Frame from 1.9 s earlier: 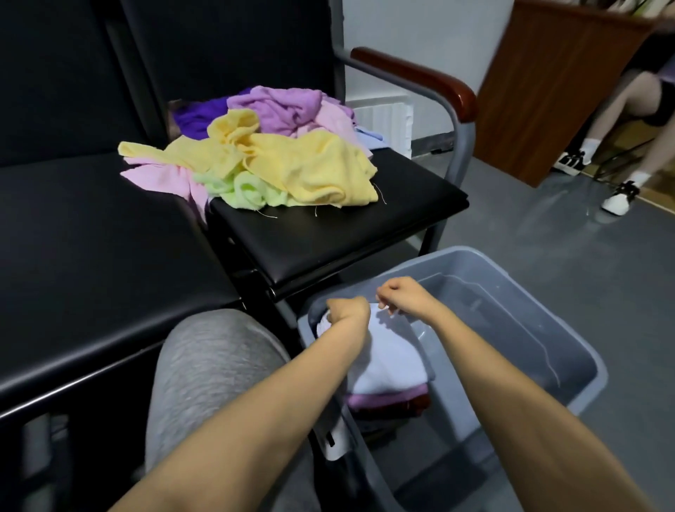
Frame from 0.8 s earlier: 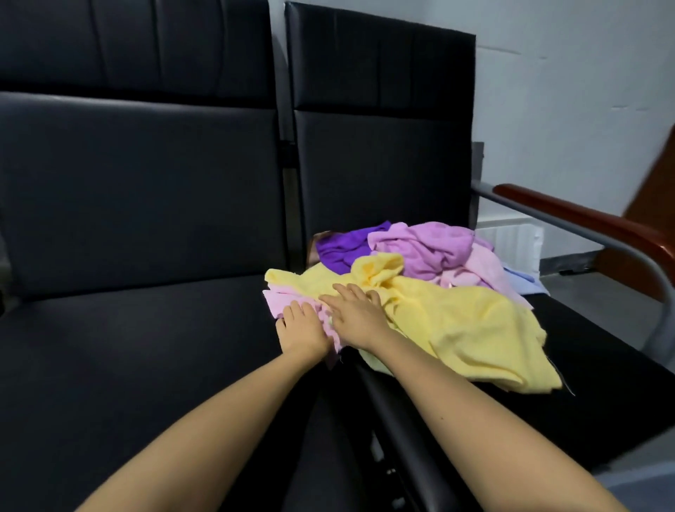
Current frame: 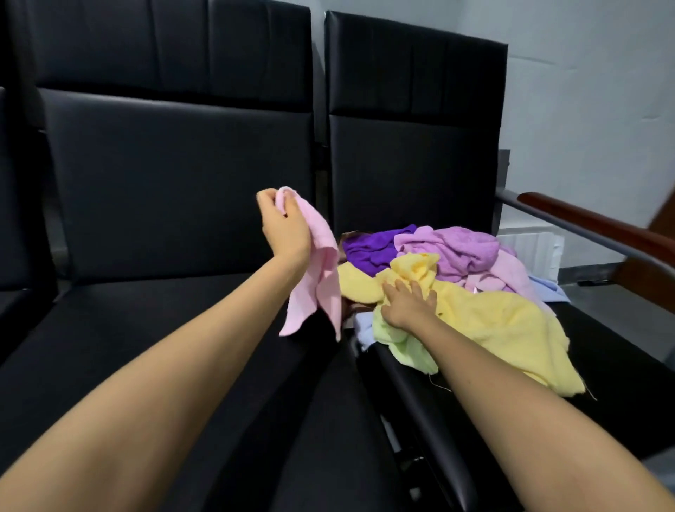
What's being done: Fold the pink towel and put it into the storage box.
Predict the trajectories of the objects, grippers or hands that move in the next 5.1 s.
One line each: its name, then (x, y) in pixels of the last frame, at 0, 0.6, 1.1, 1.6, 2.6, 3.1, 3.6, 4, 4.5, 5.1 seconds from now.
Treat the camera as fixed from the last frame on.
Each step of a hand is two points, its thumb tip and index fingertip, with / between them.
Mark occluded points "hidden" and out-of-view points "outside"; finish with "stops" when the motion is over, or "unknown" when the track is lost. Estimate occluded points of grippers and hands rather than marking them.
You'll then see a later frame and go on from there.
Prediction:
small pink towel: (316, 269) (256, 303) (208, 322) (156, 227) (197, 360) (190, 378) (225, 391) (224, 390) (184, 259) (210, 357)
left hand: (283, 199)/(285, 200) (227, 258)/(232, 263) (109, 319)/(115, 315) (23, 174)/(46, 176) (125, 331)/(121, 301) (208, 378)/(189, 347) (158, 375)/(149, 383) (165, 391)/(159, 389) (116, 291)/(105, 277) (163, 373)/(138, 395)
right hand: (385, 301)/(384, 277) (264, 259)/(251, 263) (271, 246)/(254, 254) (261, 170)/(242, 166) (253, 306)/(260, 283) (247, 351)/(244, 352) (246, 365)/(256, 367) (243, 365)/(251, 370) (231, 272)/(224, 258) (237, 346)/(254, 364)

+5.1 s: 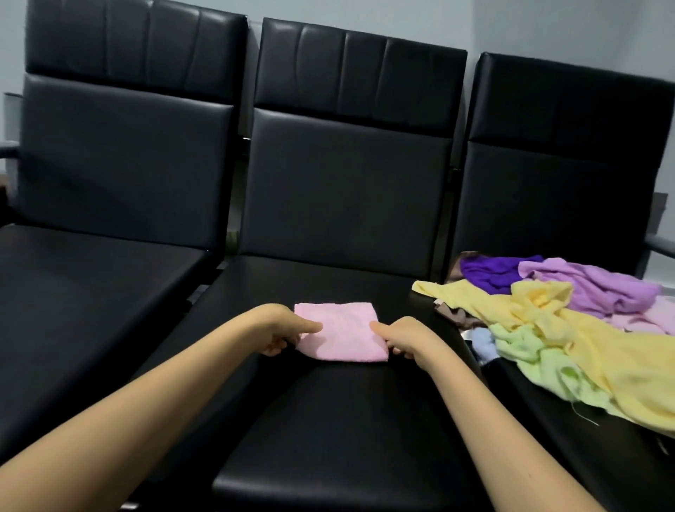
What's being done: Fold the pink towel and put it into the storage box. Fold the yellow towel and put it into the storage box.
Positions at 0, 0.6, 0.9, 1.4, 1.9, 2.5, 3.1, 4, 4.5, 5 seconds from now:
small pink towel: (342, 331) (346, 335) (365, 340) (565, 401) outside outside outside hidden hidden hidden
large yellow towel: (612, 354) (612, 354) (612, 354) (612, 354) (612, 354) (612, 354) (585, 345) (596, 344) (600, 286) (434, 200)
left hand: (317, 328)/(300, 340) (322, 323)/(328, 323) (356, 321)/(364, 320) (561, 363)/(574, 365) outside outside (548, 338)/(548, 327) (642, 239)/(631, 254) (624, 277)/(638, 281) (426, 149)/(412, 137)
right hand: (375, 323)/(385, 344) (365, 324)/(367, 322) (393, 327)/(399, 322) (639, 408)/(647, 386) outside outside (620, 354)/(606, 332) (652, 260)/(648, 267) outside/(668, 216) (469, 202)/(474, 195)

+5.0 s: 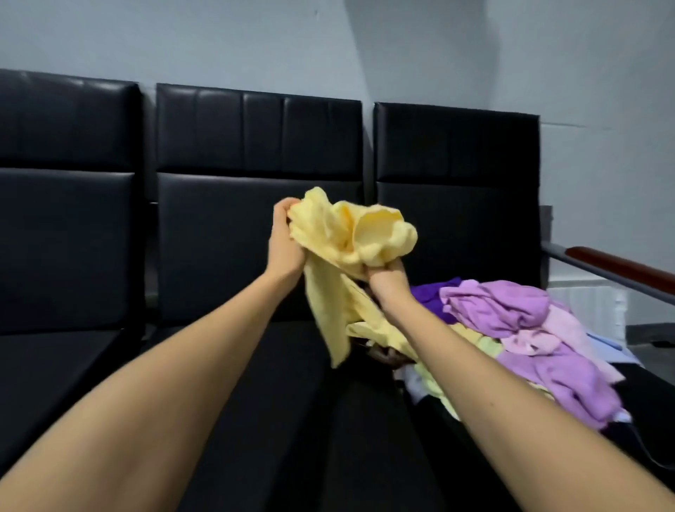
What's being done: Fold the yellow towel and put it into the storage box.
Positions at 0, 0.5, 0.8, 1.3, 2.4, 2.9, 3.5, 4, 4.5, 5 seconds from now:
large yellow towel: (346, 248) (260, 341) (264, 367) (262, 401) (287, 382) (273, 340) (246, 384) (281, 342) (266, 209) (262, 322)
left hand: (314, 217)/(302, 204) (276, 394)/(283, 360) (231, 387)/(243, 376) (248, 392)/(257, 370) (226, 397)/(230, 390) (194, 308)/(223, 292) (159, 404)/(162, 395) (201, 324)/(213, 317) (163, 126)/(175, 123) unknown
right hand: (365, 258)/(373, 247) (288, 380)/(276, 367) (321, 357)/(299, 349) (275, 444)/(291, 355) (360, 373)/(335, 359) (327, 307)/(319, 308) (332, 345)/(326, 351) (340, 303)/(332, 304) (365, 147)/(347, 148) unknown

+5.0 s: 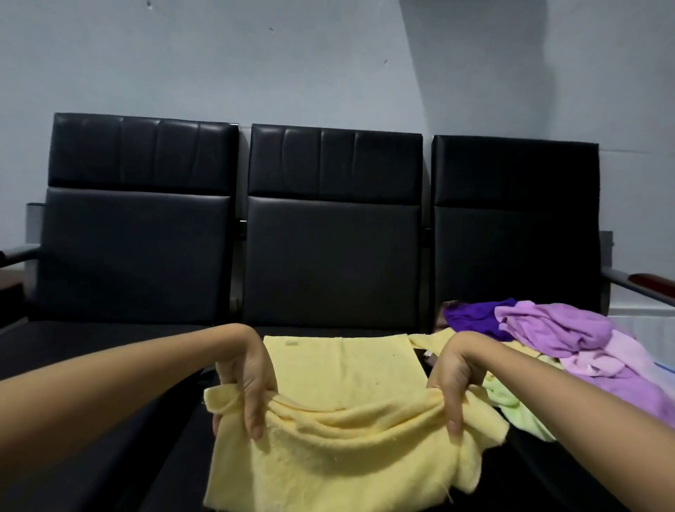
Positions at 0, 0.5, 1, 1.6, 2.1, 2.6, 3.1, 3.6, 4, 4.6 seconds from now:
large yellow towel: (347, 325) (340, 410) (340, 386) (337, 391) (337, 384) (346, 326) (347, 311) (342, 417) (344, 396) (334, 421)

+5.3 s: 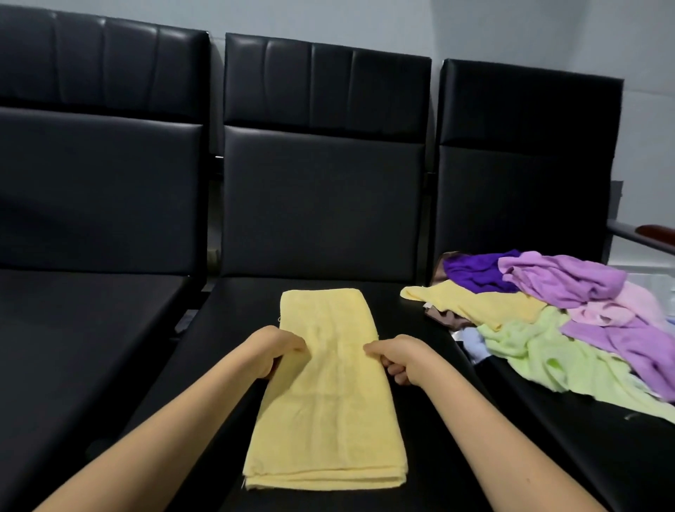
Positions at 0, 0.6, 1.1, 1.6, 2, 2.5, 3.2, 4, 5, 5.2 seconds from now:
large yellow towel: (329, 389) (347, 272) (337, 342) (338, 357) (339, 358) (346, 358) (390, 345) outside outside outside
left hand: (306, 346)/(290, 345) (306, 250)/(315, 244) (293, 359)/(286, 363) (294, 333)/(285, 349) (311, 327)/(307, 325) (312, 336)/(297, 320) (372, 325)/(372, 308) outside outside outside
right hand: (367, 354)/(378, 359) (398, 264)/(394, 249) (383, 348)/(402, 368) (375, 334)/(381, 345) (369, 345)/(362, 327) (387, 343)/(400, 332) (419, 336)/(426, 315) outside outside outside

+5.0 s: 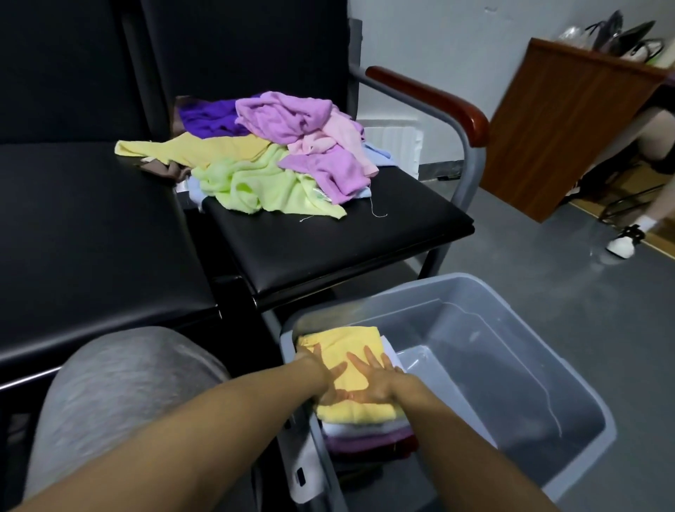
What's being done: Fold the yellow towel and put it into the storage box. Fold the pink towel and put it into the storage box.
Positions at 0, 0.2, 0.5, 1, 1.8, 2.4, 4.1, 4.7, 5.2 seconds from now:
large pale pink towel: (337, 137) (337, 137) (337, 137) (337, 137) (337, 137) (337, 137) (372, 134) (269, 108) outside
lilac towel: (283, 116) (283, 116) (283, 116) (283, 116) (283, 106) (290, 111) (267, 114) stops
left hand: (348, 390)/(343, 356) (345, 375)/(341, 356) (350, 328)/(344, 327) (265, 188)/(273, 189) (275, 181)/(277, 173) (308, 185)/(311, 162) (345, 85)/(351, 79) (218, 38)/(222, 31) outside
right hand: (346, 394)/(349, 351) (347, 373)/(348, 347) (353, 322)/(344, 330) (292, 194)/(283, 194) (324, 134)/(328, 148) (313, 189)/(321, 197) (382, 92)/(376, 85) (277, 62)/(265, 31) outside

